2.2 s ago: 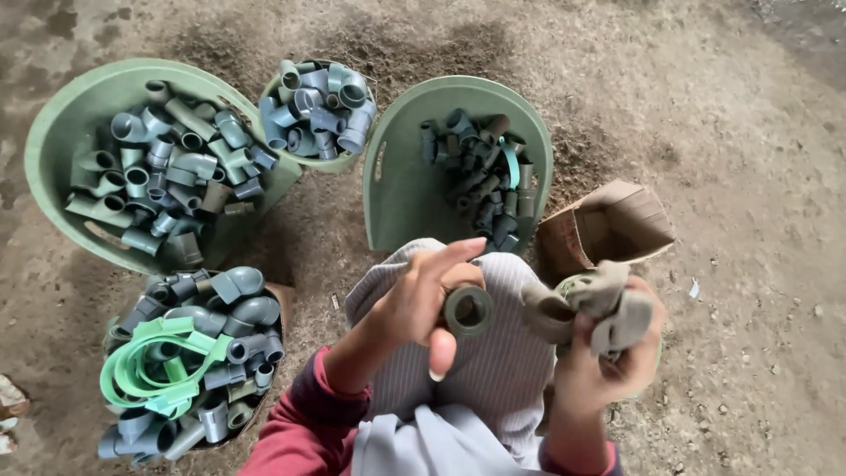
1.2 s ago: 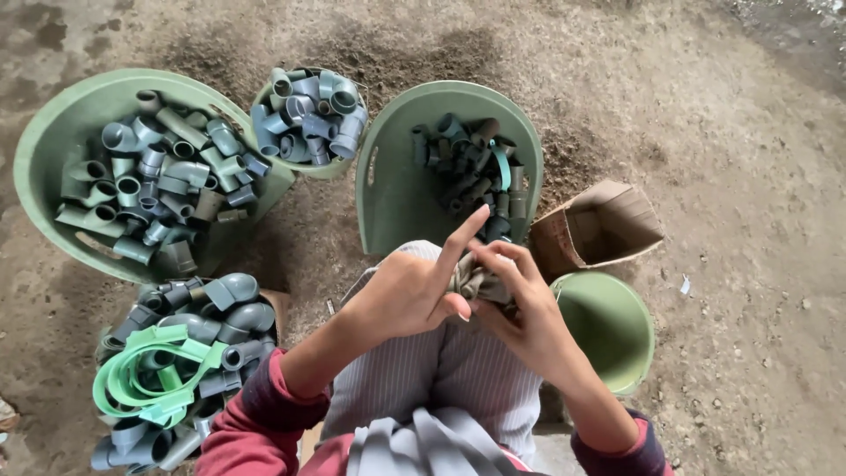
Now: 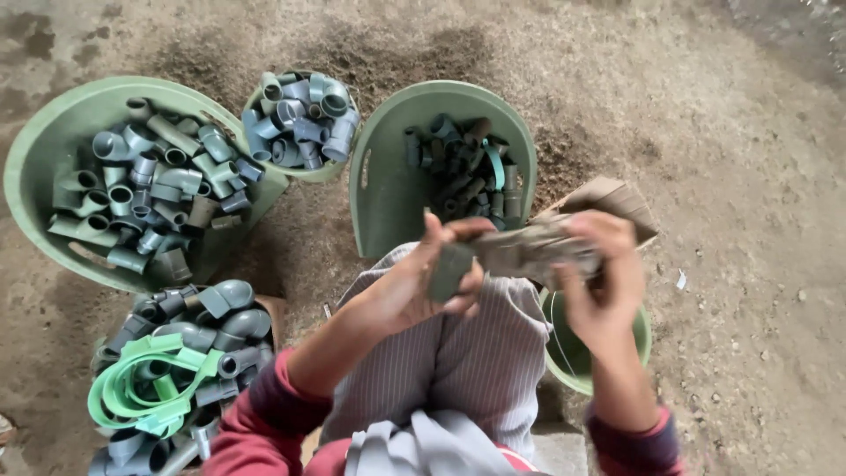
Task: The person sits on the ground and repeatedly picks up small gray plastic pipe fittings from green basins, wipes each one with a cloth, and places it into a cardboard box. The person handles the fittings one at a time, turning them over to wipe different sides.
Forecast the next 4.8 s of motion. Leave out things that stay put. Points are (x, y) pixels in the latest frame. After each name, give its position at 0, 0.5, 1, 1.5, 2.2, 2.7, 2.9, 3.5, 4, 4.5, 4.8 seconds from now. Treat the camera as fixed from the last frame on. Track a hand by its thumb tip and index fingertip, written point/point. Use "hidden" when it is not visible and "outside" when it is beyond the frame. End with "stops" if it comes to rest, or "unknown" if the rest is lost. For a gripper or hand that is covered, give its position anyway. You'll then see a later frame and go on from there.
gray-beige cloth: (545, 251) (481, 274) (491, 326) (504, 288) (471, 268) (462, 308) (463, 309) (467, 299) (444, 341) (227, 359) (249, 359)
wide gray-green pipe fitting: (449, 271) (440, 247) (449, 280) (451, 277) (430, 273) (407, 278) (433, 295) (431, 316) (415, 295) (194, 363) (148, 386)
left hand: (425, 213)/(490, 223) (410, 241)/(424, 212) (433, 286)/(435, 248) (434, 281)/(433, 246) (406, 281)/(440, 258) (387, 259)/(405, 241) (423, 300)/(477, 270) (421, 305)/(465, 224) (394, 300)/(408, 273) (187, 390)/(153, 374) (123, 402)/(122, 376)
right hand: (554, 255)/(571, 226) (463, 284)/(474, 268) (475, 298)/(482, 295) (474, 318)/(482, 329) (457, 301)/(457, 311) (491, 322)/(479, 318) (460, 344)/(458, 346) (466, 294)/(458, 283) (441, 289)/(421, 296) (187, 382)/(214, 343) (217, 362)/(238, 337)

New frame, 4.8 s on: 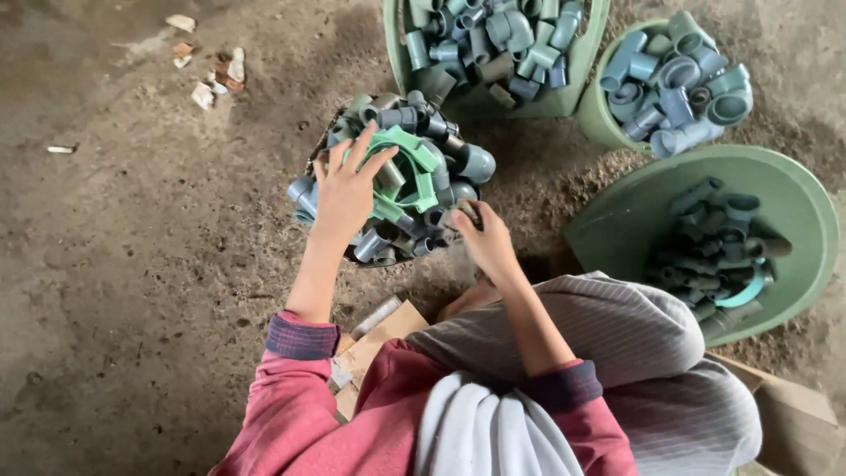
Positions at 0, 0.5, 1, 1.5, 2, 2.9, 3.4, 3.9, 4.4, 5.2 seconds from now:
gray-beige cloth: (461, 231) (803, 337) (668, 283) (742, 310) outside (736, 439) outside (715, 475) (823, 453) (803, 409)
slim gray pipe fitting: hidden hidden hidden (726, 260) (804, 343) (810, 402) (812, 401) (765, 422) (829, 401) (766, 376)
left hand: (369, 168)/(392, 152) (570, 218)/(600, 213) (656, 274)/(666, 258) (725, 266)/(739, 244) (804, 375)/(822, 338) outside (816, 416)/(825, 388) outside (827, 414)/(823, 375) (775, 398)/(771, 368)
right hand: (450, 212)/(463, 204) (821, 315)/(834, 322) (655, 282)/(657, 278) (778, 302)/(772, 310) outside (802, 397)/(791, 370) (829, 441)/(835, 437) (722, 404)/(700, 391) (799, 450)/(835, 443) (776, 415)/(776, 401)

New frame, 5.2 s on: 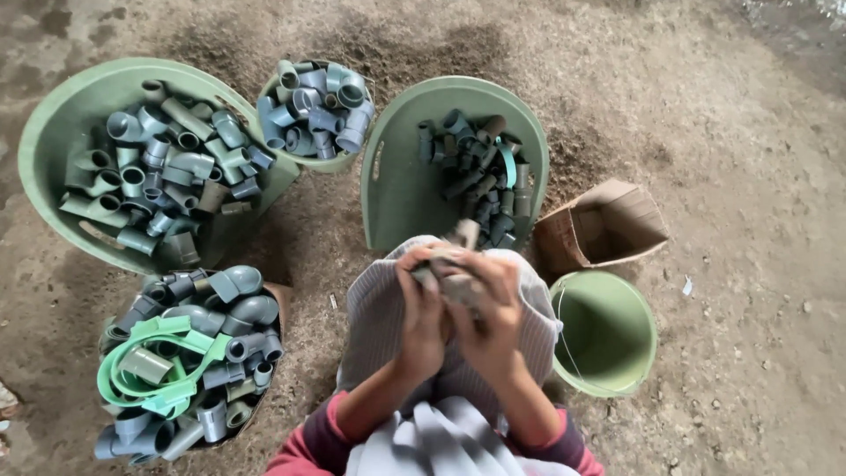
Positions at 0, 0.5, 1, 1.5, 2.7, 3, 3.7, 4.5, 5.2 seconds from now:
gray-beige cloth: (456, 271) (475, 283) (446, 294) (469, 306) (503, 307) (488, 295) (501, 302) (510, 305) (511, 302)
slim gray pipe fitting: (426, 271) (409, 276) (422, 279) hidden (481, 285) (455, 288) (482, 282) (478, 292) (488, 282)
left hand: (433, 283)/(433, 259) (373, 264)/(407, 247) (404, 248)/(425, 243) (388, 307)/(451, 229) (452, 261)/(468, 263) (458, 289)/(467, 270) (478, 302)/(484, 289) (486, 326)/(489, 257) (481, 298)/(486, 276)
right hand: (441, 294)/(446, 280) (494, 290)/(488, 268) (448, 309)/(446, 296) (455, 327)/(467, 283) (479, 295)/(499, 298) (484, 294)/(490, 300) (503, 279)/(504, 287) (488, 288)/(495, 293) (504, 281)/(503, 284)

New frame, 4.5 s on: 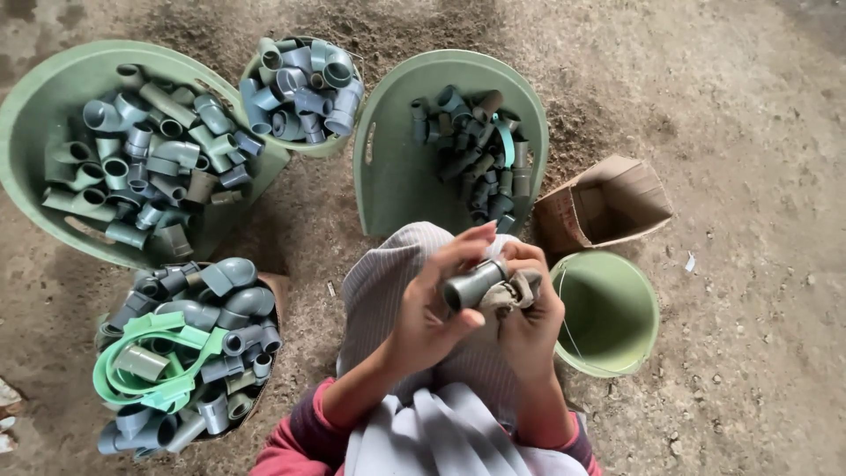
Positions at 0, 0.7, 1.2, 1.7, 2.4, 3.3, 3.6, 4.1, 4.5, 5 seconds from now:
gray-beige cloth: (509, 294) (510, 291) (509, 288) (496, 289) (487, 291) (461, 303) (451, 320) (446, 334) (443, 309) (469, 311)
slim gray pipe fitting: (475, 284) (486, 272) (484, 271) (447, 263) (447, 258) (430, 274) (429, 277) (451, 293) (410, 277) (442, 287)
left hand: (483, 321)/(486, 246) (478, 289)/(483, 266) (481, 294)/(479, 274) (424, 276)/(461, 247) (447, 268)/(457, 234) (431, 278)/(475, 238) (421, 275)/(474, 233) (444, 307)/(495, 270) (375, 275)/(428, 264) (407, 285)/(459, 275)
right hand: (487, 277)/(494, 282) (503, 269)/(502, 272) (507, 270)/(503, 269) (500, 272)/(489, 277) (494, 283)/(478, 278) (462, 306)/(457, 289) (470, 320)/(447, 308) (473, 291)/(468, 314) (429, 314)/(443, 288) (452, 295)/(456, 279)

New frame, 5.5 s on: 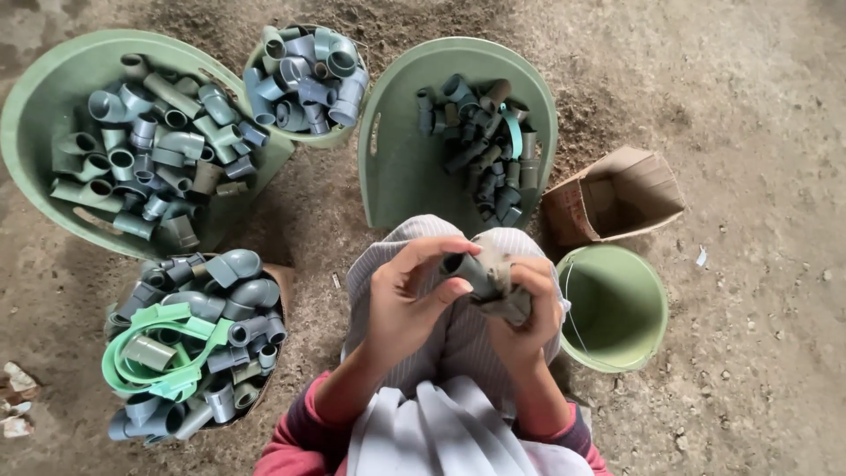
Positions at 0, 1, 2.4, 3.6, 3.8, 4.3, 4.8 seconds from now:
gray-beige cloth: (502, 288) (320, 310) (251, 343) (470, 191) (492, 184) (571, 160) (510, 189)
slim gray pipe fitting: (468, 274) (236, 322) (113, 369) hidden hidden (188, 352) (188, 352)
dark blue-gray pipe fitting: hidden hidden hidden hidden (462, 168) (498, 166) (482, 192)
left hand: (476, 282)/(467, 241) (258, 316)/(244, 297) (175, 358)/(173, 341) (465, 185)/(453, 176) (461, 178)/(453, 169) (489, 188)/(497, 131) (475, 205)/(492, 171)
right hand: (475, 289)/(505, 271) (317, 305)/(301, 282) (249, 346)/(241, 328) (468, 198)/(471, 182) (489, 186)/(495, 178) (575, 182)/(604, 138) (494, 197)/(510, 187)

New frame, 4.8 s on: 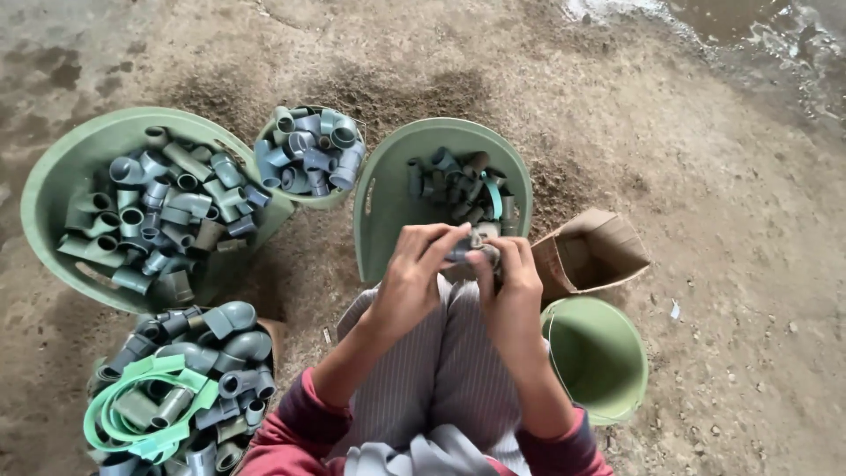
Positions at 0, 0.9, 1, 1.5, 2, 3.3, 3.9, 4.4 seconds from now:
gray-beige cloth: (484, 246) (446, 282) (447, 290) (445, 284) (448, 292) (440, 298) (472, 299) (450, 318)
dark blue-gray pipe fitting: (459, 247) (433, 262) (430, 264) (419, 280) (424, 267) (417, 272) (450, 288) (439, 272)
left hand: (453, 258)/(467, 230) (401, 260)/(430, 260) (397, 258)/(424, 260) (396, 281)/(415, 286) (396, 278)/(422, 281) (392, 244)/(431, 232) (436, 276)/(478, 254) (427, 241)/(438, 234)
right hand: (470, 253)/(484, 244) (428, 330)/(430, 312) (447, 335)/(437, 321) (465, 310)/(457, 282) (471, 306)/(457, 287) (425, 319)/(450, 317) (466, 270)/(465, 269) (452, 308)/(474, 315)

